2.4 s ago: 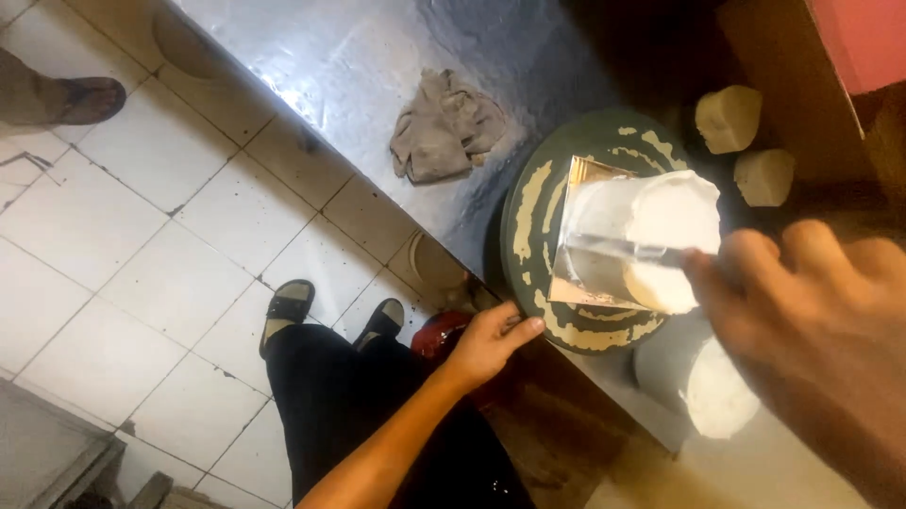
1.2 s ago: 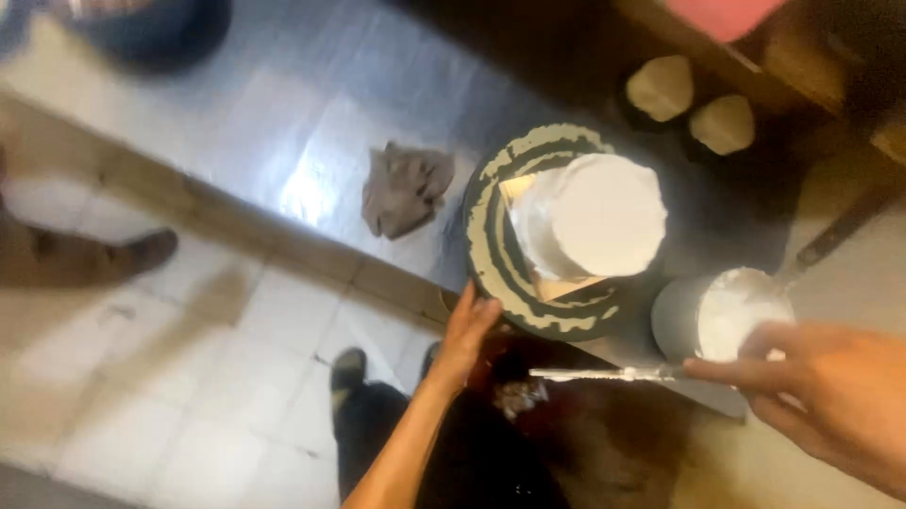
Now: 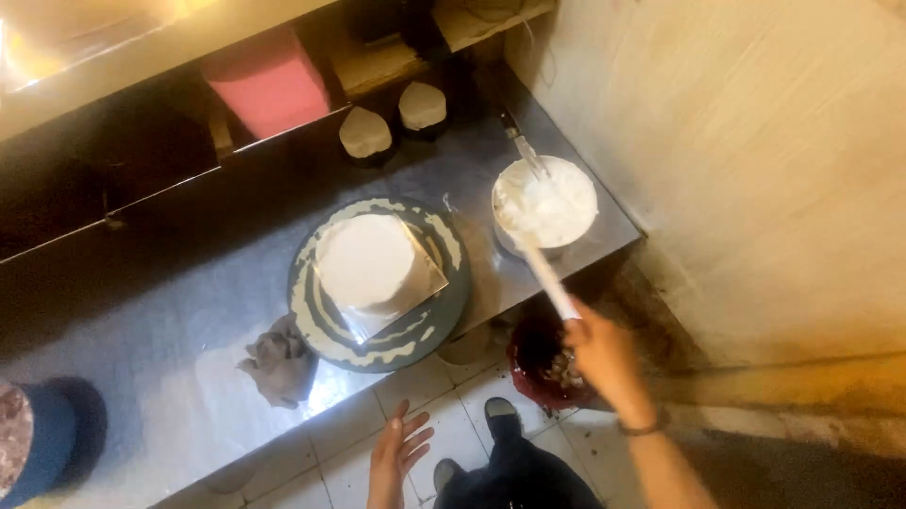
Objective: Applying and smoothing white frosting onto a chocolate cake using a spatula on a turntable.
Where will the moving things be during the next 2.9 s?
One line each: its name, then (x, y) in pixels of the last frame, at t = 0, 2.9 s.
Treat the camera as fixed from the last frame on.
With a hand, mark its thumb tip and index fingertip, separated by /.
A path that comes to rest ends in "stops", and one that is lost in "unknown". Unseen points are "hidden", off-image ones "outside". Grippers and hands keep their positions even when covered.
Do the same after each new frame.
long metal icing spatula: (552, 286) (267, 296)
green worn cake turntable: (379, 284) (375, 261)
white frosted cake on gold board: (374, 266) (395, 234)
left hand: (395, 420)/(405, 406) (414, 349)/(418, 329)
right hand: (579, 319)/(575, 296) (273, 243)/(256, 228)

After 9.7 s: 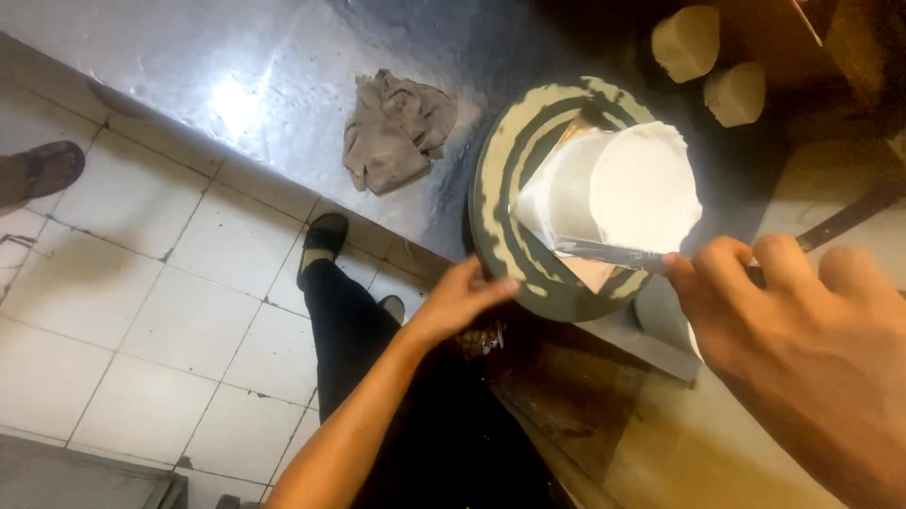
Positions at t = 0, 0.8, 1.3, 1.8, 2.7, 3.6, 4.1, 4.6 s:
long metal icing spatula: hidden hidden (665, 341) (618, 399) (584, 324) stops
green worn cake turntable: (573, 201) (553, 197) (518, 176) (494, 172) (520, 194) (525, 197) stops
white frosted cake on gold board: (620, 192) (586, 192) (530, 161) (502, 154) (532, 178) stops
left hand: (505, 275)/(502, 247) (460, 254)/(458, 231) (409, 215)/(428, 217) (400, 234)/(402, 230) (399, 246)/(409, 237) (400, 233)/(391, 192) (406, 247)/(391, 203) (394, 229)/(375, 182)

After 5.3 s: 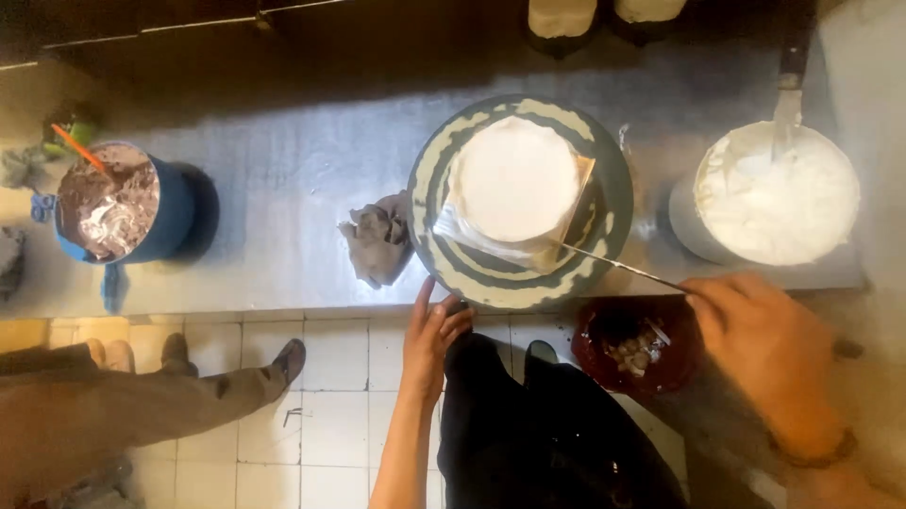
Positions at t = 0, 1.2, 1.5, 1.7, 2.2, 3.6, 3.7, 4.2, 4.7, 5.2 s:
long metal icing spatula: (644, 274) (779, 215) (745, 319) (759, 335) (623, 249) (586, 281) (583, 280) (580, 275) (576, 280) (558, 286)
green worn cake turntable: (520, 204) (493, 185) (480, 186) (475, 189) (494, 195) (501, 184) stops
white frosted cake on gold board: (515, 184) (486, 161) (472, 162) (466, 165) (492, 176) (497, 160) stops
left hand: (440, 305)/(429, 278) (455, 306)/(449, 278) (444, 298)/(445, 275) (446, 294)/(455, 282) (420, 267)/(414, 247) (448, 276)/(451, 269) (463, 280)/(466, 274) (468, 282)/(478, 281) (454, 274)/(461, 274) (480, 282)/(486, 278)
right hand: (695, 300)/(693, 284) (768, 296)/(787, 260) (757, 412)/(783, 355) (781, 410)/(800, 382) (652, 294)/(658, 271) (617, 321)/(619, 303) (615, 322)/(617, 303) (614, 324)/(618, 307) (608, 323)/(610, 305) (596, 332)/(597, 314)

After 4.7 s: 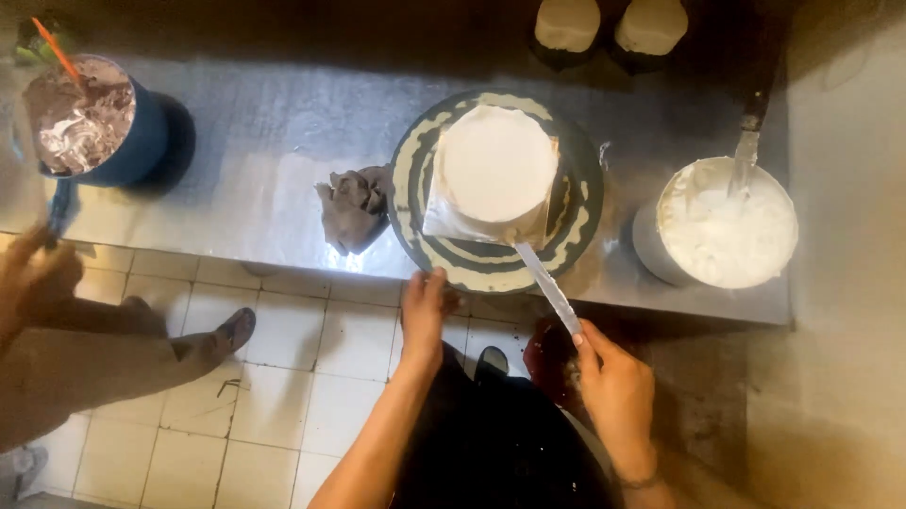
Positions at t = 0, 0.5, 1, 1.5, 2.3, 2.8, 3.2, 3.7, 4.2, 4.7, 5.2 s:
long metal icing spatula: (553, 293) (537, 296) (627, 315) (682, 374) (589, 226) (564, 224) (533, 254) (743, 337) (625, 260) (577, 220) (529, 246)
green worn cake turntable: (497, 192) (483, 193) (496, 192) (503, 194) (481, 183) (473, 176) (474, 177) (536, 184) (490, 180) (500, 187) (518, 208)
white frosted cake on gold board: (495, 170) (486, 172) (495, 176) (494, 179) (495, 178) (487, 174) (490, 174) (523, 180) (498, 174) (501, 181) (507, 194)
left hand: (439, 271)/(445, 273) (463, 283)/(468, 281) (486, 312)/(482, 304) (440, 286)/(449, 293) (434, 281)/(440, 271) (435, 280)/(444, 272) (436, 280)/(445, 275) (434, 283)/(438, 275) (419, 265)/(429, 258) (421, 270)/(429, 262) (418, 275)/(424, 263)
right hand: (578, 336)/(582, 321) (566, 344)/(569, 328) (638, 390)/(649, 360) (628, 381)/(646, 342) (591, 320)/(599, 272) (569, 317)/(574, 267) (559, 333)/(566, 284) (722, 425)/(746, 376) (627, 372)/(642, 323) (590, 308)/(589, 263) (555, 329)/(551, 281)

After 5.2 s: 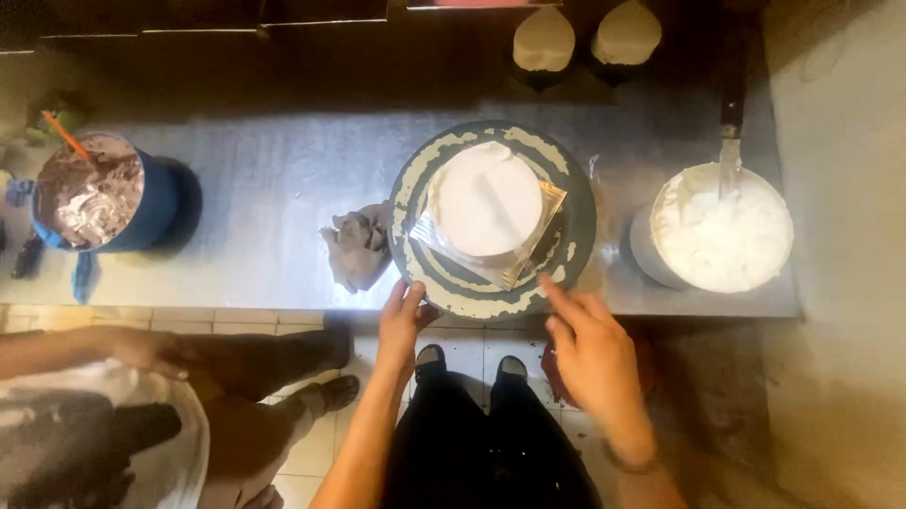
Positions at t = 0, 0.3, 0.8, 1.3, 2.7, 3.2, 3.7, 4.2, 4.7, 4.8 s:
long metal icing spatula: (521, 247) (702, 251) (756, 359) (752, 336) (743, 351) (693, 303) (710, 294) (712, 332) (600, 229) (584, 214)
green worn cake turntable: (493, 221) (526, 221) (553, 216) (534, 237) (534, 237) (534, 237) (534, 237) (470, 215) (412, 217) (418, 208)
white frosted cake on gold board: (487, 204) (514, 197) (520, 192) (509, 194) (509, 194) (509, 194) (509, 194) (472, 192) (441, 196) (443, 189)
left hand: (418, 284)/(423, 272) (417, 294)/(422, 279) (441, 298)/(451, 290) (464, 311)/(476, 305) (461, 391)/(465, 385) (491, 386)/(496, 376) (498, 377)/(504, 369) (457, 304)/(468, 297) (425, 280)/(430, 267) (425, 283)/(428, 271)
right hand: (554, 326)/(546, 279) (686, 339)/(699, 298) (782, 454)/(786, 404) (737, 398)/(754, 366) (760, 403)/(746, 403) (718, 341)/(713, 334) (729, 381)/(739, 332) (726, 428)/(719, 393) (620, 326)/(630, 281) (602, 303)/(606, 259)

